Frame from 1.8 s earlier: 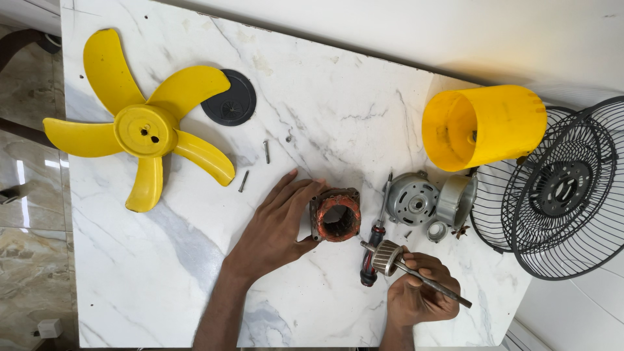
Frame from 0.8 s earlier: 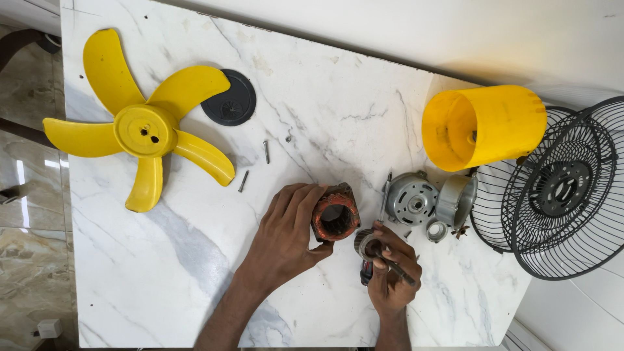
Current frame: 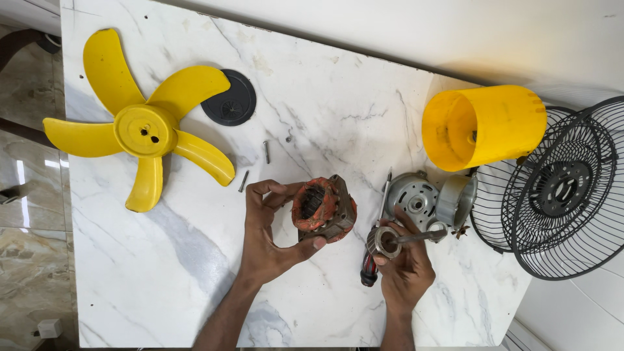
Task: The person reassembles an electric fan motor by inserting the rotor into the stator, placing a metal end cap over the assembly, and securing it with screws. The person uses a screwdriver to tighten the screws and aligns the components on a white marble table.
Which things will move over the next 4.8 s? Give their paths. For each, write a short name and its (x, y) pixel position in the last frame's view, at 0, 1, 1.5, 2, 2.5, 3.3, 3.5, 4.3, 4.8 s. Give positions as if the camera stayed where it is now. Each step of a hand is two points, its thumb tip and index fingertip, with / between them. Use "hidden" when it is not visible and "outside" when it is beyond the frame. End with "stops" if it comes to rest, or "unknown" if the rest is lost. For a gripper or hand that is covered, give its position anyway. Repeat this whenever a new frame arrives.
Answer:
copper-wound motor stator: (325, 209) (340, 241) (344, 248) (348, 264) (351, 266) (340, 252) (340, 249) (352, 254) (354, 255)
rotor with steel shaft: (386, 242) (373, 254) (368, 247) (376, 259) (372, 266) (360, 257) (359, 256) hidden hidden
left hand: (325, 241)/(282, 190) (336, 277)/(337, 207) (341, 284)/(343, 216) (340, 296)/(349, 228) (334, 293)/(351, 232) (328, 278)/(344, 216) (328, 270)/(345, 221) (334, 272)/(364, 234) (338, 271)/(362, 232)
right hand: (374, 251)/(397, 220) (356, 268)/(379, 232) (372, 253)/(383, 234) (388, 254)/(392, 250) (383, 261)/(388, 257) (362, 256)/(369, 248) (360, 254)/(366, 247) (363, 257)/(366, 246) (366, 260)/(374, 249)

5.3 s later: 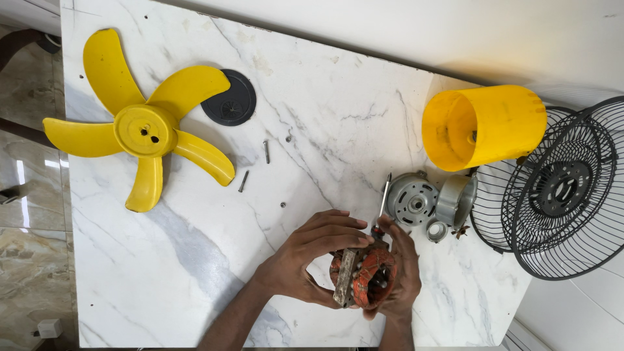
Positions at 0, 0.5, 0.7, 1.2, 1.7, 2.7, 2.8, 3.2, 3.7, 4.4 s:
copper-wound motor stator: (363, 277) (373, 279) (376, 274) (390, 249) (409, 241) (394, 243) (396, 243) (397, 241) (390, 242) (404, 240)
rotor with steel shaft: (378, 281) (385, 281) (388, 277) (389, 250) (392, 249) hidden hidden hidden hidden hidden
left hand: (349, 305)/(363, 242) (354, 306)/(372, 242) (360, 308)/(378, 229) (349, 260)/(355, 244) (373, 264)/(371, 250) (366, 263)/(373, 252) (370, 264)/(375, 252) (371, 263)/(372, 250) (361, 258)/(363, 254) (386, 269)/(377, 244)
right hand: (366, 309)/(395, 232) (359, 307)/(390, 241) (360, 303)/(391, 235) (398, 284)/(400, 226) (431, 270)/(412, 228) (423, 275)/(404, 231) (424, 275)/(406, 232) (425, 272)/(405, 233) (417, 270)/(397, 234) (434, 265)/(413, 231)

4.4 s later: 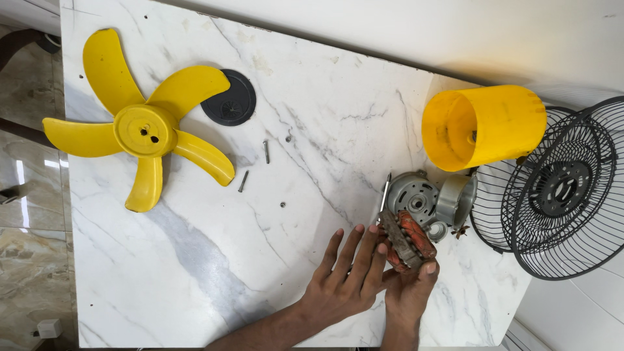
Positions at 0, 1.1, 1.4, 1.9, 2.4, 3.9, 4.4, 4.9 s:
copper-wound motor stator: (405, 240) (376, 226) (353, 219) (346, 234) (346, 236) (345, 232) (344, 230) (337, 229)
red and black screwdriver: (380, 214) (380, 214) (380, 214) (381, 239) (358, 245) stops
grey metal motor end cap: (412, 198) (412, 198) (412, 198) (412, 198) (412, 198) (417, 244) (407, 267) (459, 258)
left hand: (387, 269)/(377, 245) (378, 247)/(361, 216) (347, 246)/(342, 198) (328, 258)/(346, 209) (324, 260)/(351, 211) (314, 253)/(352, 218) (316, 251)/(351, 214) (365, 270)/(387, 246)
right hand: (435, 265)/(413, 231) (414, 272)/(403, 222) (391, 247)/(397, 222) (376, 242)/(387, 230) (436, 235)/(442, 228) (406, 259)/(441, 234) (444, 275)/(406, 245) (502, 272)/(467, 239)

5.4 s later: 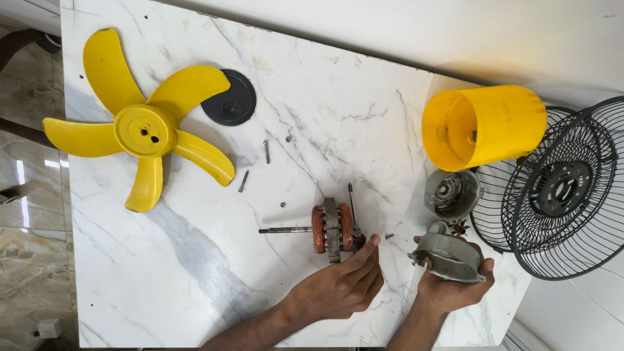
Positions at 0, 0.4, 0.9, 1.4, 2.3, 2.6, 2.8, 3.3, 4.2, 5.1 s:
grey metal motor end cap: (449, 257) (404, 267) (370, 283) (300, 258) (274, 204) (269, 212) (286, 245) (324, 274) (371, 270) (384, 250)
small round metal bearing cover: (436, 228) (436, 228) (436, 228) (432, 233) (409, 242) (397, 242) (384, 255) (373, 256) (404, 269) (401, 276)
left hand: (368, 278)/(359, 264) (381, 263)/(385, 242) (355, 286)/(367, 262) (283, 256)/(300, 210) (229, 196)/(252, 181) (246, 218)/(260, 178) (280, 271)/(308, 213) (335, 292)/(333, 229) (354, 323)/(367, 257) (384, 275)/(393, 258)
right hand: (493, 268)/(457, 243) (444, 264)/(410, 250) (439, 225)/(453, 227) (424, 228)/(444, 225) (405, 239)/(414, 225) (392, 249)/(408, 239) (382, 259)/(395, 251) (378, 261)/(387, 254) (383, 267)/(395, 270) (392, 272)/(410, 270)

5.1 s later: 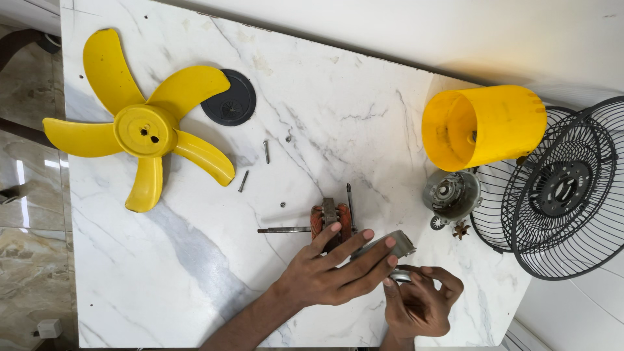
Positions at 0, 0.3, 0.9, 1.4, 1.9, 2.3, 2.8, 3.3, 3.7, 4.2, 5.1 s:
grey metal motor end cap: (383, 251) (383, 254) (383, 257) (383, 257) (374, 266) (384, 279) (392, 267) (384, 244) (385, 241) (387, 241) (376, 248)
small round metal bearing cover: (401, 276) (392, 272) hidden hidden hidden hidden hidden hidden hidden (402, 256) (400, 210)
left hand: (384, 275)/(393, 259) (374, 271)/(373, 270) (382, 279)/(389, 273) (382, 283)/(388, 273) (371, 266)/(376, 252) (379, 300)/(387, 267) (379, 286)/(393, 272) (382, 271)/(395, 253) (379, 266)/(394, 249) (379, 266)/(392, 247) (363, 261)/(371, 244)
right hand: (392, 273)/(410, 271) (381, 267)/(394, 258) (371, 263)/(381, 257) (365, 266)/(376, 262) (405, 267)/(417, 247) (437, 285)/(398, 246) (430, 290)/(420, 250) (385, 259)/(392, 258) (373, 252)/(388, 246) (391, 260)/(418, 253) (438, 228)/(460, 225)

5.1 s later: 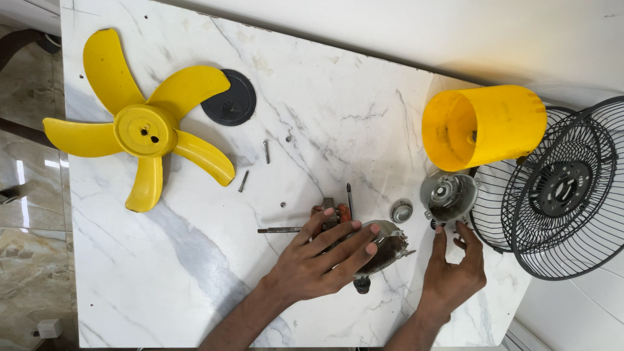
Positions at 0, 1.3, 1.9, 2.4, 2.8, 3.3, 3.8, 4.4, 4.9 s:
grey metal motor end cap: (376, 248) (369, 203) (381, 194) stops
small round metal bearing cover: (401, 211) (401, 211) (396, 231) (392, 247) (389, 259) (390, 261) (391, 263) (391, 264) (382, 268)
small toothed spring washer: (436, 224) (440, 229) (437, 230) (441, 230) (406, 268) (396, 252) (393, 262) (393, 264) (400, 267)
left hand: (363, 262)/(371, 244) (368, 226)/(376, 203) (396, 244)/(408, 216) (393, 244)/(402, 227) (364, 272)/(382, 239) (365, 279)/(388, 245) (373, 274)/(389, 250) (371, 280)/(386, 253) (375, 279)/(390, 258)
right hand: (438, 228)/(460, 225) (436, 228)/(447, 229) (444, 231)/(448, 224) (447, 235)/(453, 230) (415, 267)/(422, 260) (395, 254)/(406, 249) (389, 262)/(399, 255) stops

